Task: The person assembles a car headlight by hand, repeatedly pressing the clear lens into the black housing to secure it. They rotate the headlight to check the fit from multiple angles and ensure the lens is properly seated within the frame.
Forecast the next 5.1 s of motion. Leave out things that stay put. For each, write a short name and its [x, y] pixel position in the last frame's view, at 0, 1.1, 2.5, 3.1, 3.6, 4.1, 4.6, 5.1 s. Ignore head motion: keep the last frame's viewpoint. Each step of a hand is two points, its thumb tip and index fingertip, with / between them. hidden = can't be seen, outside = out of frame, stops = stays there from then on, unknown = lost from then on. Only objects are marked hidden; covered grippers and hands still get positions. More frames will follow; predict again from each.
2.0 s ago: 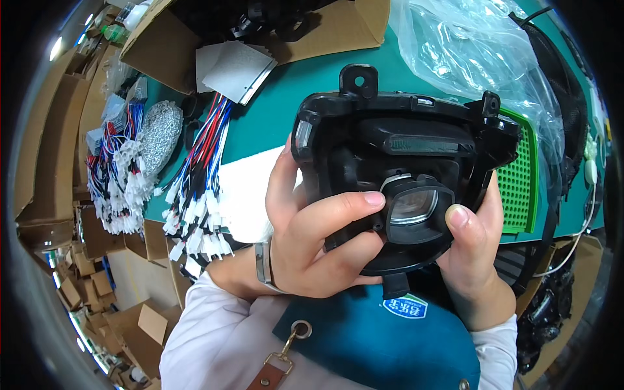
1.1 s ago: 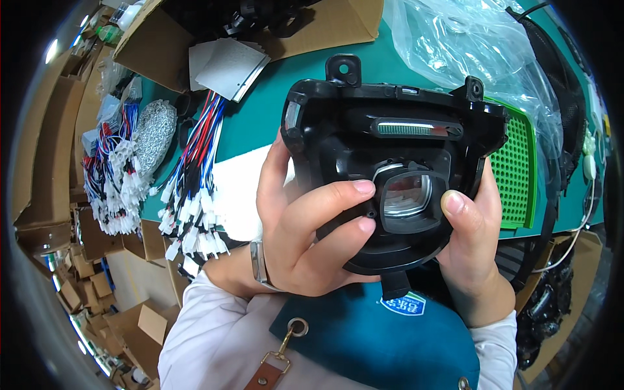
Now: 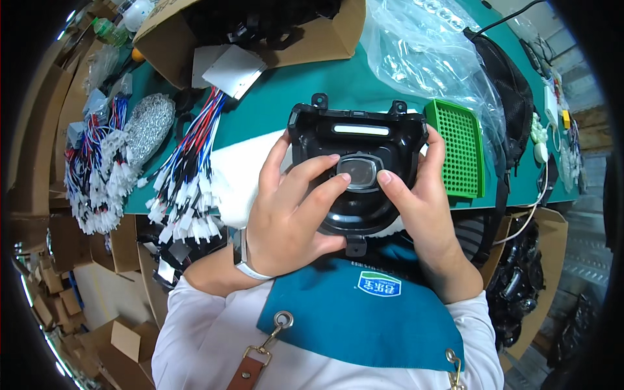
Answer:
black headlight housing: [358, 164] [364, 167] [368, 172] stops
black lens retaining ring: [359, 175] [423, 159] [377, 184] [376, 184] [375, 182] [375, 180] [364, 176] [368, 172]
left hand: [332, 233]/[347, 178] [330, 201]/[342, 163] [341, 220]/[354, 186] [346, 224]/[352, 185] [356, 245]/[356, 205] [361, 229]/[362, 197] [351, 231]/[352, 199] [344, 185]/[300, 116]
right hand: [378, 170]/[414, 124] [420, 187]/[431, 164] [388, 199]/[389, 162] [389, 203]/[387, 164] [381, 210]/[387, 161] [383, 200]/[384, 154] [394, 173]/[426, 119] [387, 170]/[426, 115]

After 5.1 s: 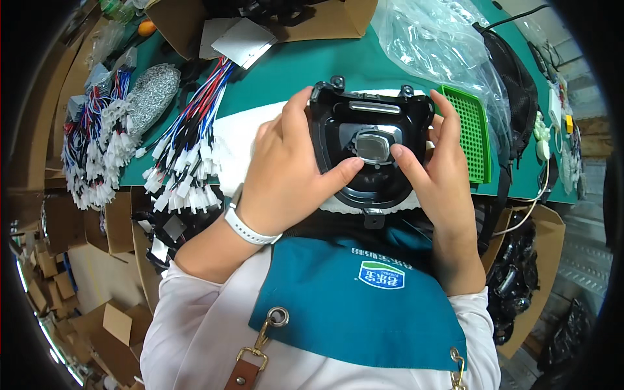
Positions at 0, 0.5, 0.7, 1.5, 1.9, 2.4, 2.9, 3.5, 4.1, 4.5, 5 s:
black headlight housing: [372, 148] [399, 131] [395, 133] [389, 150] [388, 151] [391, 147] [399, 197] [395, 140] [394, 136] [389, 129] [389, 128]
black lens retaining ring: [373, 148] [400, 161] [397, 165] [395, 188] [394, 188] [393, 184] [398, 179] [404, 172] [399, 167] stops
left hand: [349, 160]/[308, 87] [382, 189]/[344, 103] [381, 189]/[343, 105] [374, 208]/[339, 125] [373, 208]/[339, 123] [374, 207]/[338, 122] [375, 221]/[351, 131] [373, 194]/[340, 110] [372, 197]/[345, 102] [370, 187]/[333, 101] [370, 188]/[353, 128]
right hand: [393, 147]/[434, 96] [415, 165]/[453, 102] [414, 171]/[447, 109] [402, 197]/[442, 125] [400, 198]/[439, 124] [400, 196]/[445, 124] [403, 209]/[455, 135] [398, 194]/[436, 154] [398, 191]/[421, 148] [422, 169]/[470, 118] unknown

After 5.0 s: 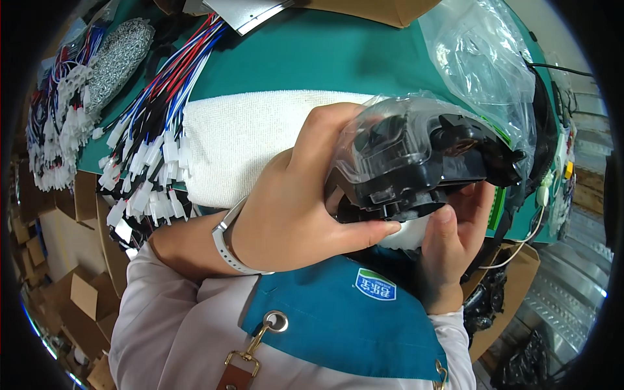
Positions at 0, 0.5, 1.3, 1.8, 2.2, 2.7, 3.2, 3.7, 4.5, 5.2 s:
black headlight housing: [419, 158] [417, 153] [392, 148] [402, 157] [408, 163] [409, 160] [423, 168] [415, 159] [414, 159] [427, 172]
black lens retaining ring: [414, 208] [414, 191] [392, 177] [393, 184] [398, 197] [403, 197] [420, 210] [468, 241] [430, 217] hidden
left hand: [378, 224]/[374, 144] [382, 221]/[372, 128] [390, 210]/[355, 101] [382, 220]/[358, 96] [381, 233]/[363, 117] [383, 233]/[354, 121] [386, 246]/[370, 116] [380, 246]/[366, 114] [379, 254]/[364, 113] [381, 255]/[377, 121]

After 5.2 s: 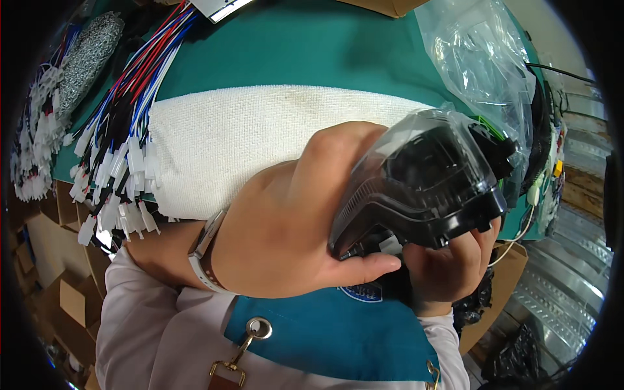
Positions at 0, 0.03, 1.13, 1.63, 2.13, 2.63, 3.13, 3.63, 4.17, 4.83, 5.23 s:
black headlight housing: [424, 180] [423, 180] [398, 153] [405, 177] [408, 181] [447, 215] [495, 206] [483, 195] [467, 197] [445, 230] [428, 210]
black lens retaining ring: hidden hidden [421, 174] [400, 230] [410, 240] hidden hidden hidden hidden hidden hidden
left hand: [371, 267]/[371, 123] [370, 268]/[369, 124] [412, 209]/[367, 79] [349, 246]/[333, 110] [362, 252]/[370, 159] [380, 268]/[380, 138] [408, 266]/[384, 117] [398, 280]/[385, 115] [368, 327]/[365, 113] [330, 334]/[321, 150] [342, 301]/[338, 126]
right hand: [407, 227]/[428, 214] [404, 230]/[430, 214] [454, 198]/[468, 137] [413, 246]/[482, 161] [420, 246]/[477, 167] [453, 237]/[468, 165] [460, 231]/[463, 145] [467, 226]/[457, 138] [504, 226]/[457, 120] [489, 226]/[453, 136] [473, 240]/[465, 148]

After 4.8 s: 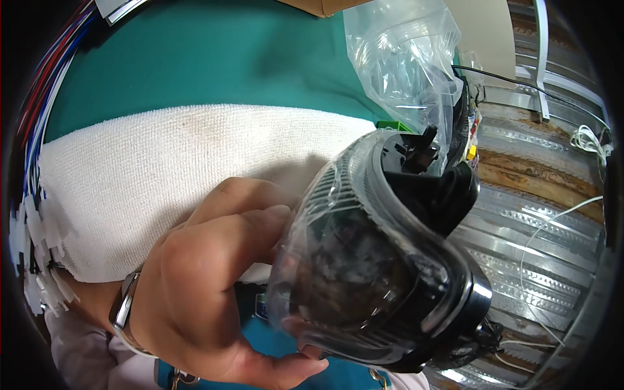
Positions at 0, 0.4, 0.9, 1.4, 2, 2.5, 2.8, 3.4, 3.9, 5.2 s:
black headlight housing: [380, 253] [359, 235] [344, 218] [331, 214] [320, 210] [317, 207] [315, 199] [319, 202] [315, 197] [316, 197]
black lens retaining ring: hidden hidden hidden [355, 263] [335, 252] [324, 238] [323, 216] [323, 218] [315, 212] [317, 214]
left hand: [290, 359]/[253, 205] [294, 332]/[265, 168] [276, 305]/[268, 160] [258, 293]/[276, 178] [246, 287]/[248, 171] [303, 277]/[269, 122] [311, 251]/[271, 115] [306, 236]/[279, 99] [279, 209]/[271, 96] [271, 206]/[272, 102]
right hand: [423, 244]/[374, 148] [407, 257]/[385, 157] [396, 251]/[389, 154] [390, 264]/[398, 160] [368, 249]/[398, 151] [354, 235]/[391, 155] [361, 217]/[381, 146] [383, 214]/[389, 144] [365, 213]/[383, 141] [361, 224]/[401, 160]

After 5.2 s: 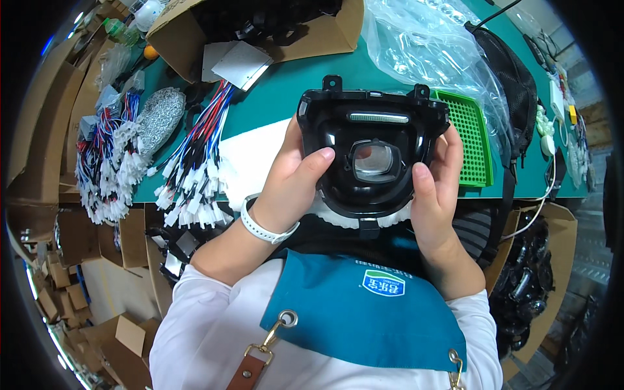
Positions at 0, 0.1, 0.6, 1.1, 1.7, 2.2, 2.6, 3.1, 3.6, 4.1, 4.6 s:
black headlight housing: [371, 150] [372, 151] [379, 155] [379, 151] [378, 154] [378, 152] [375, 153] [375, 154] [374, 163] stops
black lens retaining ring: [375, 162] [376, 162] [388, 168] [419, 170] [384, 164] [381, 161] [379, 161] [377, 165] [375, 185] stops
left hand: [332, 150]/[331, 106] [334, 152]/[333, 108] [346, 156]/[340, 109] [346, 151]/[339, 110] [345, 151]/[338, 111] [343, 151]/[336, 106] [347, 150]/[337, 108] [338, 150]/[337, 108] [362, 211]/[333, 116] stops
right hand: [412, 165]/[439, 115] [409, 174]/[457, 122] [386, 190]/[367, 150] [408, 191]/[406, 172] [397, 187]/[405, 174] [398, 186]/[402, 147] [394, 180]/[397, 147] [421, 173]/[472, 120] [403, 179]/[412, 136] [394, 190]/[412, 136] [395, 196]/[419, 133]

